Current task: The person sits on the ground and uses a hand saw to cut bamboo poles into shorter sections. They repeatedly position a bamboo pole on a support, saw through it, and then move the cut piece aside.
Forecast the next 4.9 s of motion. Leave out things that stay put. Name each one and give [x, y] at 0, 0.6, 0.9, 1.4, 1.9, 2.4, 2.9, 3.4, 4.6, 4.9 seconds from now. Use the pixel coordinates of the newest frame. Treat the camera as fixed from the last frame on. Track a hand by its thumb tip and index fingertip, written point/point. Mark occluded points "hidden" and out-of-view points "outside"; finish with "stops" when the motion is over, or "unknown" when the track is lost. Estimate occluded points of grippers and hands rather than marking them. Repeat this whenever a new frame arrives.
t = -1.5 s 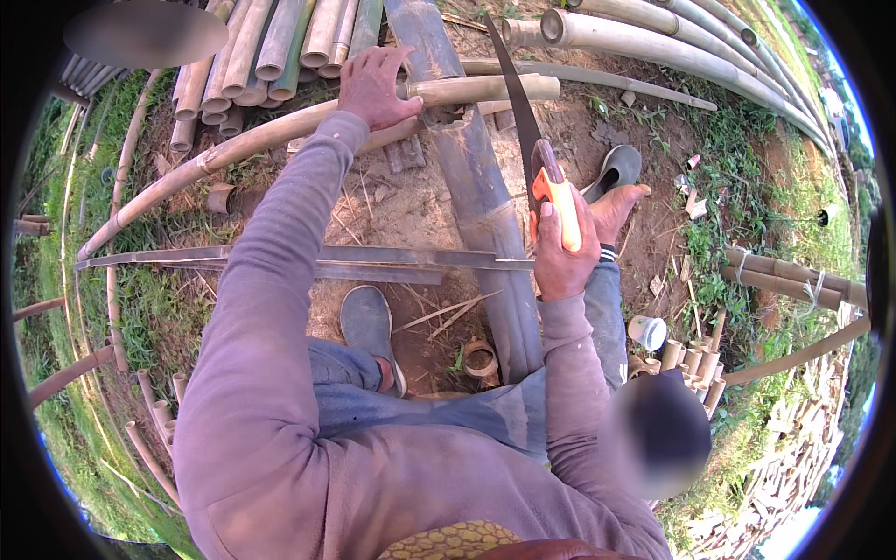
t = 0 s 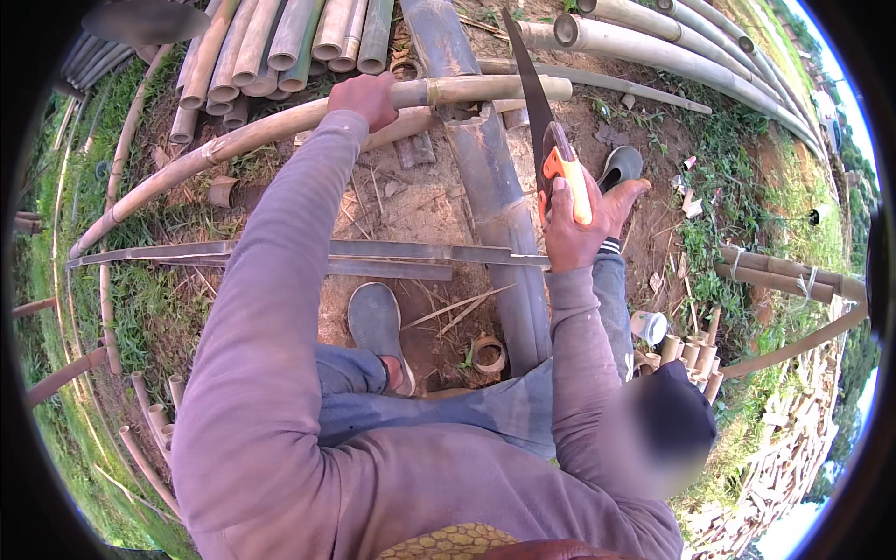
hand saw with orange handle: [543, 129] [544, 124] [546, 167] [559, 205] [555, 204] [550, 188] [541, 109] [541, 124] [544, 184] [538, 94]
thick tan bamboo pole: [273, 126] [272, 121] [277, 121] [274, 120] [270, 119] [264, 119] [279, 113] [286, 109] [274, 113] [274, 113]
right hand: [559, 192]/[575, 173] [559, 192]/[570, 175] [564, 237]/[577, 216] [574, 277]/[589, 252] [572, 276]/[584, 251] [565, 263]/[579, 241] [552, 164]/[570, 147] [552, 195]/[569, 178] [553, 251]/[574, 228] [548, 150]/[566, 134]

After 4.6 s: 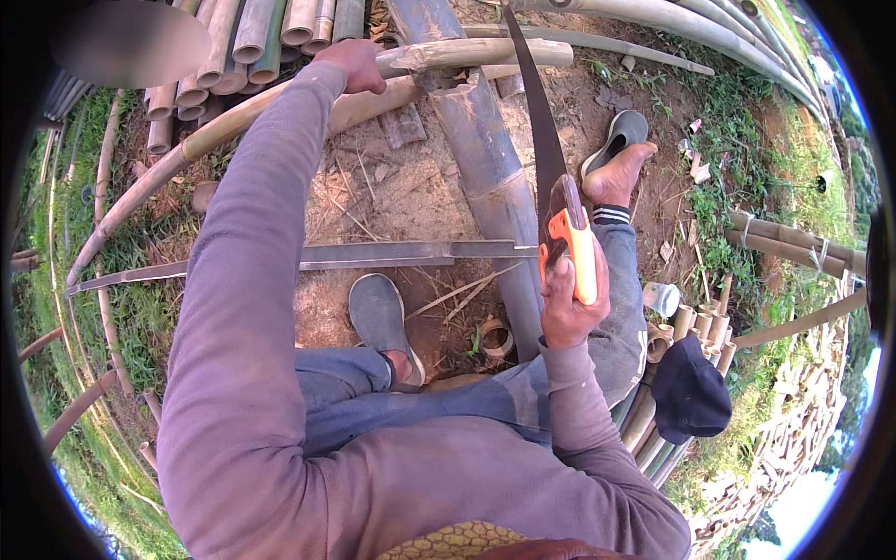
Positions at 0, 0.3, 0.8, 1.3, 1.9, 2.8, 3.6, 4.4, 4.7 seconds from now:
hand saw with orange handle: [552, 168] [538, 68] [538, 72] [538, 70] [540, 80] [538, 67] [542, 127] [528, 53] [544, 112]
thick tan bamboo pole: [252, 112] [252, 111] [240, 118] [262, 107] [252, 113] [254, 112] [237, 124] [245, 116] [238, 128]
right hand: [564, 242]/[586, 215] [554, 130]/[573, 111] [557, 139]/[576, 119] [559, 135]/[578, 114] [561, 145]/[581, 123] [553, 135]/[575, 115] [557, 189]/[583, 163] [544, 103]/[560, 87] [549, 188]/[574, 161]

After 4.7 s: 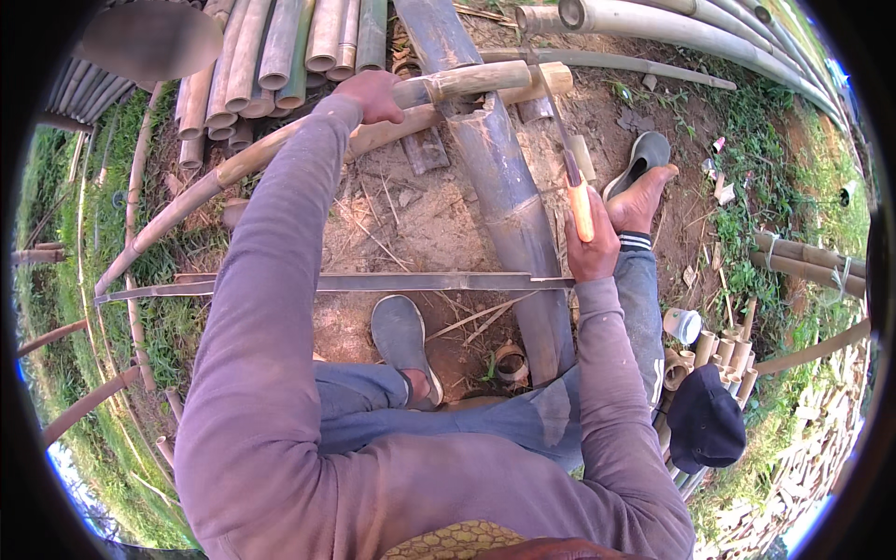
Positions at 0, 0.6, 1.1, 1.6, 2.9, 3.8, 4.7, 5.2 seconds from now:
hand saw with orange handle: [563, 137] [559, 172] stops
thick tan bamboo pole: [266, 150] [235, 268] [304, 180] [394, 126] [199, 31] [199, 60] outside outside
long notched bamboo strip: [333, 283] [333, 283] [333, 283] [333, 283] [333, 283] [333, 283] [333, 283] [425, 301]
left hand: [400, 119]/[396, 98] [433, 301]/[437, 274] [509, 390]/[518, 368] [478, 323]/[500, 289] [191, 99]/[203, 101] [174, 150]/[201, 149] [347, 221]/[344, 195] [475, 293]/[476, 256]
right hand: [566, 215]/[591, 187] [528, 308]/[554, 271] [573, 426]/[605, 402] [523, 392]/[525, 382] [494, 354]/[503, 340] [493, 348]/[496, 345] [501, 326]/[515, 308] [524, 295]/[553, 271]

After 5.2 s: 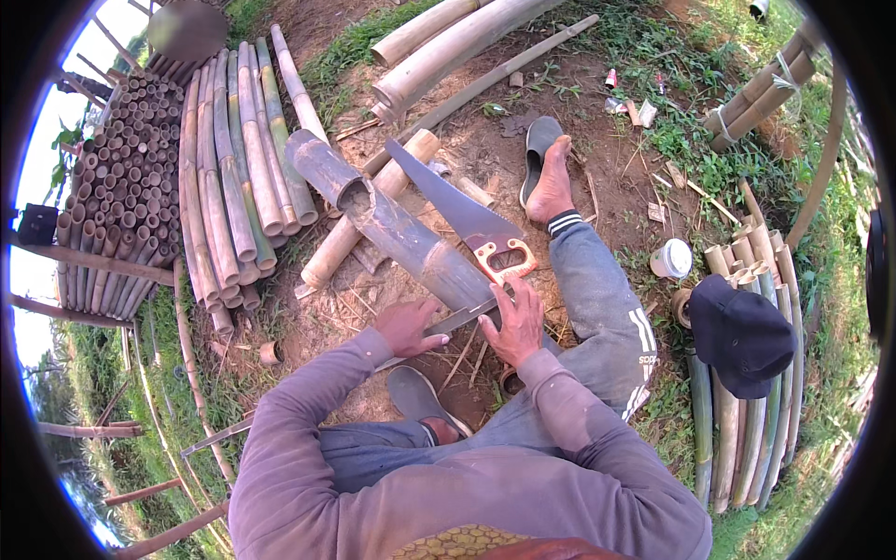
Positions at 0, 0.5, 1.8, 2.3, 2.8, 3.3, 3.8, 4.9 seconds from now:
thin pale bamboo pole: [479, 87] [479, 87] [467, 124] [354, 269] [427, 355] [464, 399] [358, 254] [369, 246]
long notched bamboo strip: [392, 360] [366, 346] [380, 357] [332, 389] [328, 400] [347, 416] stops
short split bamboo strip: [349, 376] [349, 376] [349, 376] [349, 376] [349, 376] [349, 376] [349, 376] [285, 357]
left hand: [444, 339]/[435, 312] [363, 177]/[357, 166] [378, 220]/[368, 207] [214, 422]/[195, 403] [357, 357]/[347, 343] [395, 432]/[386, 425] [317, 310]/[298, 297] [339, 343]/[318, 330]
right hand: [483, 322]/[493, 290] [491, 318]/[505, 289] [512, 308]/[524, 290] [519, 309]/[529, 294] [488, 337]/[489, 312] [480, 379]/[455, 365] [419, 310]/[402, 297] [395, 304]/[361, 293]

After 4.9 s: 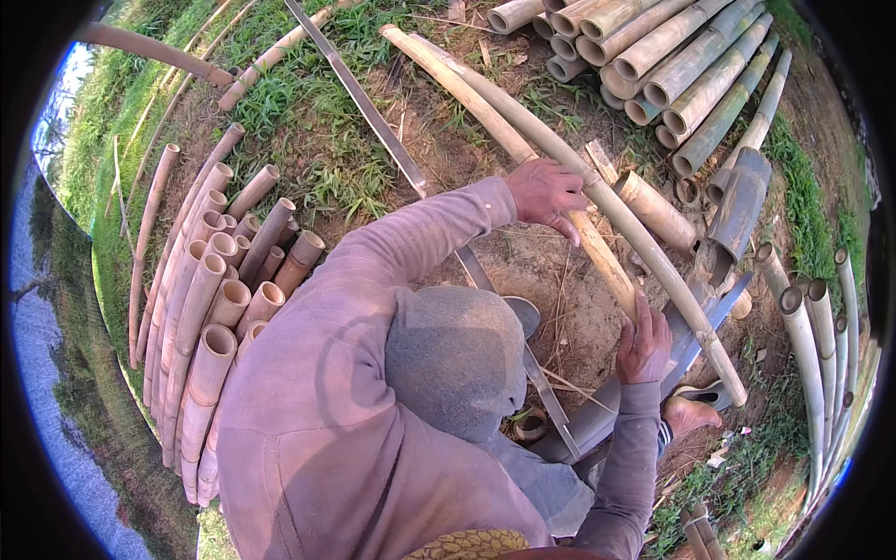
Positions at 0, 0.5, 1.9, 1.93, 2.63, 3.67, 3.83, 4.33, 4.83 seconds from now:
hand saw with orange handle: [696, 336] [696, 336] [666, 355] [668, 358] [647, 388] [671, 389] stops
short split bamboo strip: [525, 154] [558, 152] [620, 179] [620, 179] [610, 170] [616, 177] [611, 174] [615, 178] [621, 182]
left hand: [568, 244]/[575, 206] [585, 224]/[591, 184] [620, 197]/[605, 165] [622, 194]/[608, 164] [626, 196]/[612, 168] stops
right hand: [625, 321]/[641, 288] [646, 300]/[659, 269] [620, 405]/[629, 405] [625, 409]/[633, 412] [608, 465]/[620, 459] [621, 464]/[637, 450] stops

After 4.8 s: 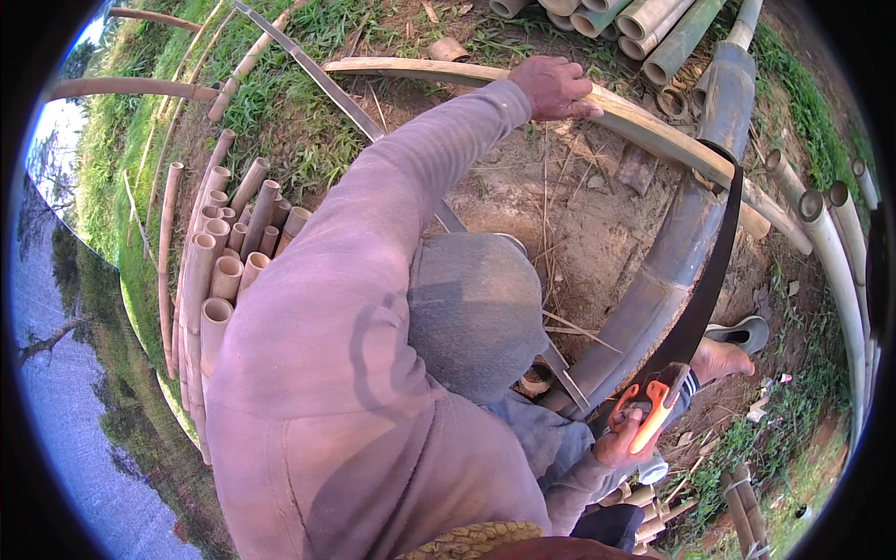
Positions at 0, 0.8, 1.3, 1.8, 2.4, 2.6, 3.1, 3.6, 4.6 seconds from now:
hand saw with orange handle: [690, 329] [676, 321] [671, 328] [670, 329] [717, 328] [722, 324] [722, 314] [718, 316] [714, 316]
thin pale bamboo pole: [630, 134] [630, 134] [630, 134] [630, 134] [661, 125] stops
short split bamboo strip: [567, 88] [583, 90] [584, 87] [595, 266] stops
left hand: [593, 115]/[576, 90] [585, 111]/[581, 83] [583, 109]/[581, 81] [577, 155]/[589, 117] [646, 130]/[663, 108] [701, 154]/[716, 128] [739, 174]/[730, 153] [732, 187]/[730, 160] [739, 174]/[729, 151]
right hand: [637, 410]/[656, 394] [624, 407]/[635, 403] [620, 414]/[636, 404] [618, 411]/[628, 404] [660, 405]/[670, 403] [669, 405]/[685, 400] [676, 396]/[699, 381] [671, 399]/[698, 385] [670, 399]/[691, 383]

